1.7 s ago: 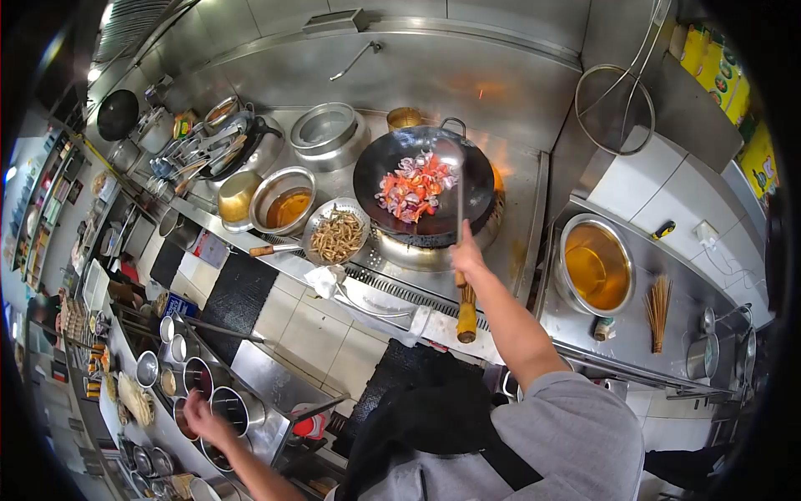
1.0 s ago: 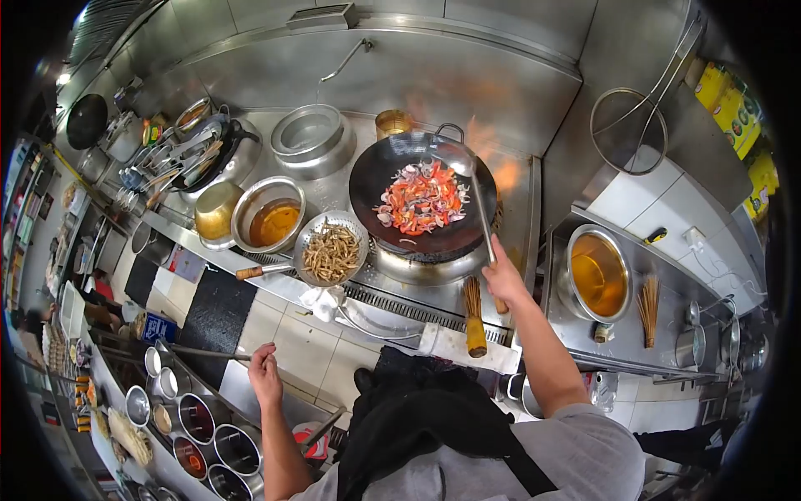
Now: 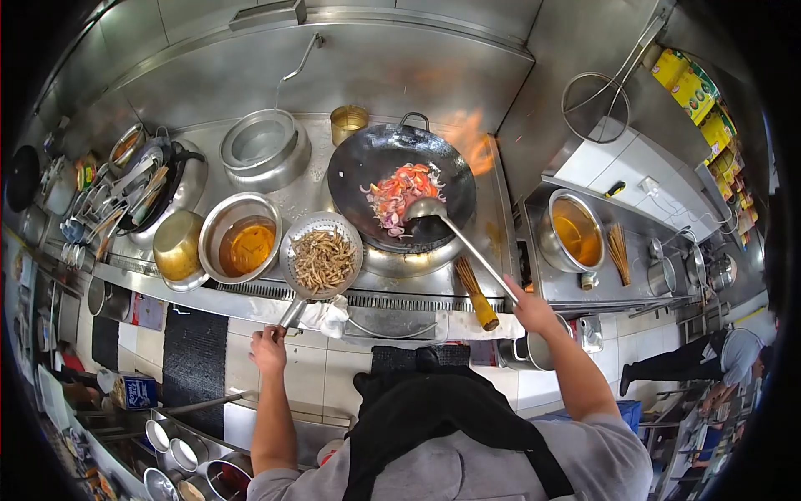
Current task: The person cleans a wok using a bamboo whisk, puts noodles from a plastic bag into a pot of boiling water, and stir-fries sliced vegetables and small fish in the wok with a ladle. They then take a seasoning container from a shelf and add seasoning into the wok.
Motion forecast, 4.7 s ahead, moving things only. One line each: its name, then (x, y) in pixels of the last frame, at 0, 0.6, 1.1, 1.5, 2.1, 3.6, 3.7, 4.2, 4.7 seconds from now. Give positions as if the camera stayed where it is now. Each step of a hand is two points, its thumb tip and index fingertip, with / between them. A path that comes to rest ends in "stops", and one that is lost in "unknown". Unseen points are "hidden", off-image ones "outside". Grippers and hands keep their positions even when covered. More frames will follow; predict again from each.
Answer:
long steel ladle with wooden handle: (467, 244) (435, 217) (467, 216) (516, 226) (508, 240) (451, 226) (458, 213) (436, 221) (448, 216)
sliced red peppers and onions: (403, 195) (391, 192) (409, 197) (426, 200) (427, 196) (413, 207) (413, 203) (399, 203) (402, 194)
left hand: (280, 338)/(274, 332) (370, 372)/(370, 366) (468, 362)/(461, 340) (468, 355)/(460, 338) (467, 351)/(460, 339) (415, 385)/(403, 371) (394, 391)/(381, 378) (314, 383)/(307, 370) (340, 322)/(327, 300)
right hand: (519, 308)/(510, 274) (458, 274)/(456, 241) (490, 279)/(490, 244) (543, 296)/(543, 262) (553, 301)/(547, 270) (490, 276)/(480, 242) (485, 265)/(481, 232) (455, 271)/(456, 242) (460, 264)/(462, 234)

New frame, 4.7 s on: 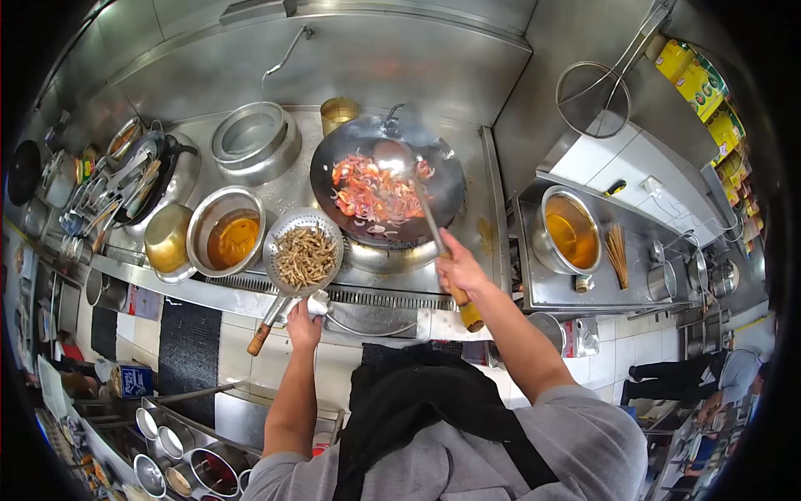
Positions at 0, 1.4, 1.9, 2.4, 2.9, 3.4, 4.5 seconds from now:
long steel ladle with wooden handle: (427, 213) (457, 216) (412, 213) (447, 218) (428, 215) (437, 213) (446, 237)
left hand: (319, 318)/(306, 296) (298, 327)/(297, 325) (306, 344)/(302, 340) (293, 325)/(291, 319) (304, 327)/(298, 318) (285, 331)/(280, 325) (276, 382)/(277, 379)
right hand: (436, 264)/(442, 232) (494, 279)/(487, 243) (429, 277)/(434, 240) (455, 272)/(459, 239) (424, 281)/(436, 248) (458, 283)/(461, 244) (522, 321)/(504, 280)

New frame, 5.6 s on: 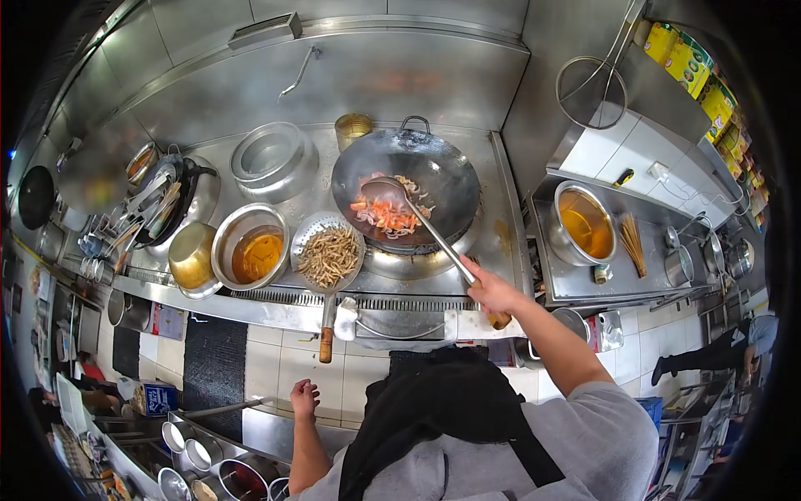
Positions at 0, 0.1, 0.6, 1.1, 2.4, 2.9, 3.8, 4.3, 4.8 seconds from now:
long steel ladle with wooden handle: (432, 230) (443, 226) (437, 223) (456, 218) (473, 223) (432, 215) (447, 219) (491, 190) (474, 186)
perforated steel strainer with wooden handle: (328, 259) (328, 259) (328, 259) (328, 259) (328, 259) (327, 264) (346, 275) (357, 250) (350, 245)
pile of small fried fish: (329, 256) (329, 256) (329, 256) (329, 256) (329, 256) (327, 262) (345, 274) (355, 246) (347, 243)
sliced red peppers and onions: (389, 210) (394, 207) (410, 211) (406, 210) (406, 189) (398, 196) (425, 198) (438, 190) (431, 198)
left hand: (310, 382)/(311, 379) (314, 381)/(316, 379) (317, 381)/(319, 379) (327, 406)/(330, 406) (318, 378)/(321, 375) (321, 332)/(329, 334) (364, 364)/(363, 362) (385, 358)/(381, 349) (373, 354)/(369, 347)
right hand: (470, 291)/(464, 255) (472, 281)/(467, 247) (465, 275)/(460, 241) (468, 273)/(468, 240) (521, 283)/(506, 250) (445, 268)/(450, 236) (491, 275)/(481, 242) (507, 244)/(506, 213) (487, 234)/(484, 204)

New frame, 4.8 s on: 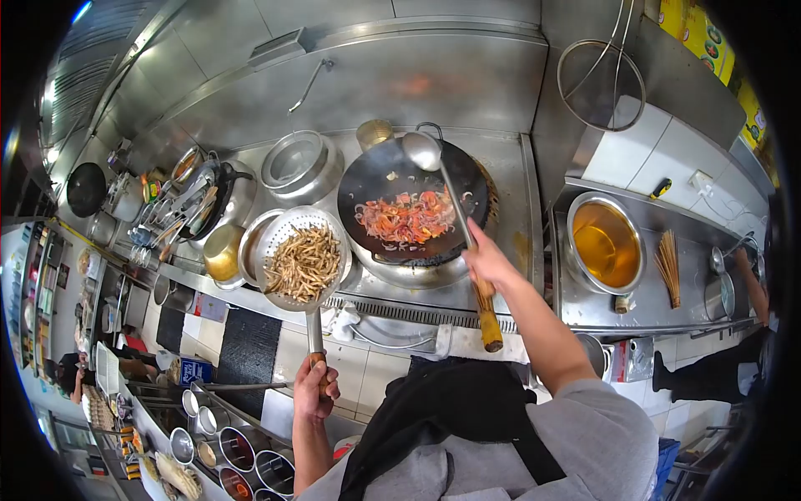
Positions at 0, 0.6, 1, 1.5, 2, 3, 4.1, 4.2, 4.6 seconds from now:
long steel ladle with wooden handle: (454, 203) (451, 256) (463, 262) (450, 217) (440, 241) (451, 237) (435, 262) (422, 257) (441, 262)
perforated steel strainer with wooden handle: (304, 266) (281, 262) (279, 263) (275, 263) (283, 269) (291, 268) (278, 268) (282, 265) (291, 258)
pile of small fried fish: (303, 263) (288, 256) (287, 255) (286, 254) (290, 262) (302, 258) (293, 258) (297, 255) (309, 246)
sliced red peppers and onions: (407, 217) (417, 210) (414, 212) (416, 194) (402, 215) (412, 217) (424, 195) (419, 203) (422, 204)
left hand: (322, 361)/(324, 354) (296, 349)/(298, 344) unknown
right hand: (464, 256)/(469, 222) (520, 313)/(498, 283) (527, 328)/(509, 289) (453, 274)/(463, 241) (473, 293)/(466, 256) (462, 291)/(469, 255) (468, 330)/(465, 290) (458, 316)/(452, 278) (462, 326)/(463, 286)

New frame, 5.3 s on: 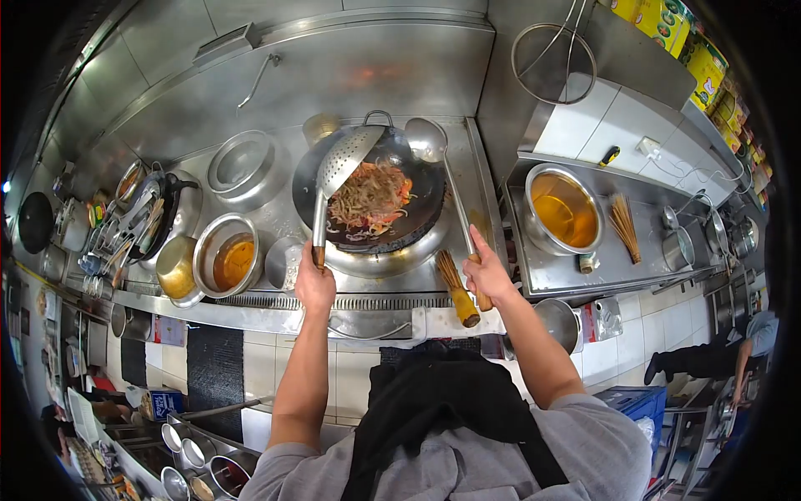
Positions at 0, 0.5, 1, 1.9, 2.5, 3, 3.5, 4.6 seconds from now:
long steel ladle with wooden handle: (456, 198) (419, 188) (440, 212) (441, 207) (401, 235) (420, 261) (417, 246) (424, 221)
perforated steel strainer with wooden handle: (343, 167) (319, 177) (280, 269) stops
black wok: (369, 189) (369, 189) (369, 189) (369, 189) (370, 184) (354, 222) (358, 218) (359, 211)
white cloth: (308, 321) (308, 321) (308, 321) (300, 313) (343, 247) (333, 287) (341, 291) (346, 268)
pile of small fried fish: (367, 198) (365, 201) (365, 201) (365, 201) (358, 192) (354, 220) (363, 178) (352, 219)
sliced red peppers and onions: (394, 192) (394, 192) (394, 192) (394, 192) (341, 174) (341, 204) (343, 168) (344, 216)
left hand: (323, 271)/(307, 242) (338, 289)/(310, 265) (290, 358)/(283, 341) (302, 316)/(293, 302) (346, 235)/(350, 239) (333, 265)/(339, 265) (341, 278)/(346, 277) (344, 257)/(349, 258)
right hand: (465, 267)/(472, 230) (448, 249)/(443, 219) (466, 286)/(468, 253) (487, 276)/(476, 235) (466, 293)/(442, 254) (504, 338)/(478, 289) (488, 312)/(463, 270) (512, 285)/(484, 236)

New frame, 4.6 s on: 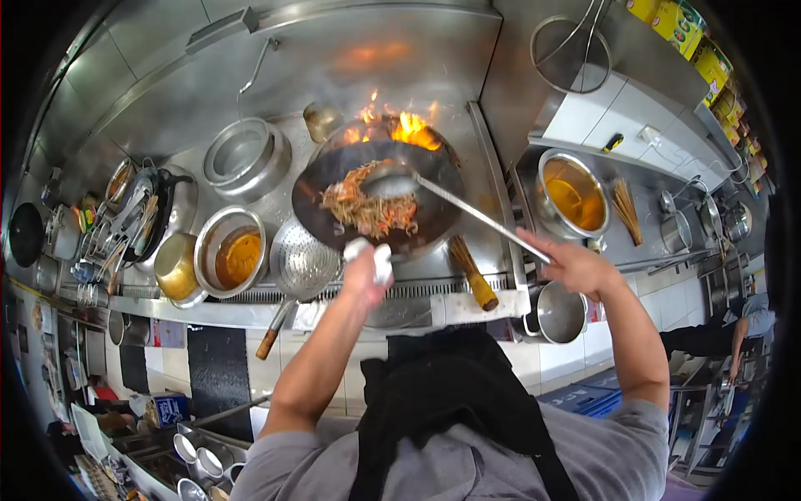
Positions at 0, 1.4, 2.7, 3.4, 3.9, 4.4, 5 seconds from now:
long steel ladle with wooden handle: (463, 208) (444, 198) (448, 192) (455, 233) (455, 175) (401, 214) (395, 176)
black wok: (378, 198) (378, 194) (385, 210) (375, 183) (375, 173) stops
white cloth: (372, 258) (373, 256) (372, 304) (366, 242) (320, 360) (317, 319) (327, 310)
pile of small fried fish: (369, 207) (374, 216) (391, 181) (370, 168) (363, 181) (345, 195) (364, 188)
sliced red peppers and onions: (372, 204) (390, 210) (389, 179) (372, 166) (367, 160) (341, 191) (356, 177)
left hand: (370, 246)/(375, 247) (371, 245)/(377, 247) (373, 289)/(377, 284) (365, 239)/(369, 237) (309, 345)/(330, 347) (318, 327)/(308, 310) (334, 324)/(320, 305)
right hand: (551, 270)/(524, 223) (488, 243)/(478, 213) (497, 249)/(485, 217) (514, 300)/(502, 262) (478, 232)/(478, 196) (447, 267)/(438, 229) (416, 222)/(414, 188)

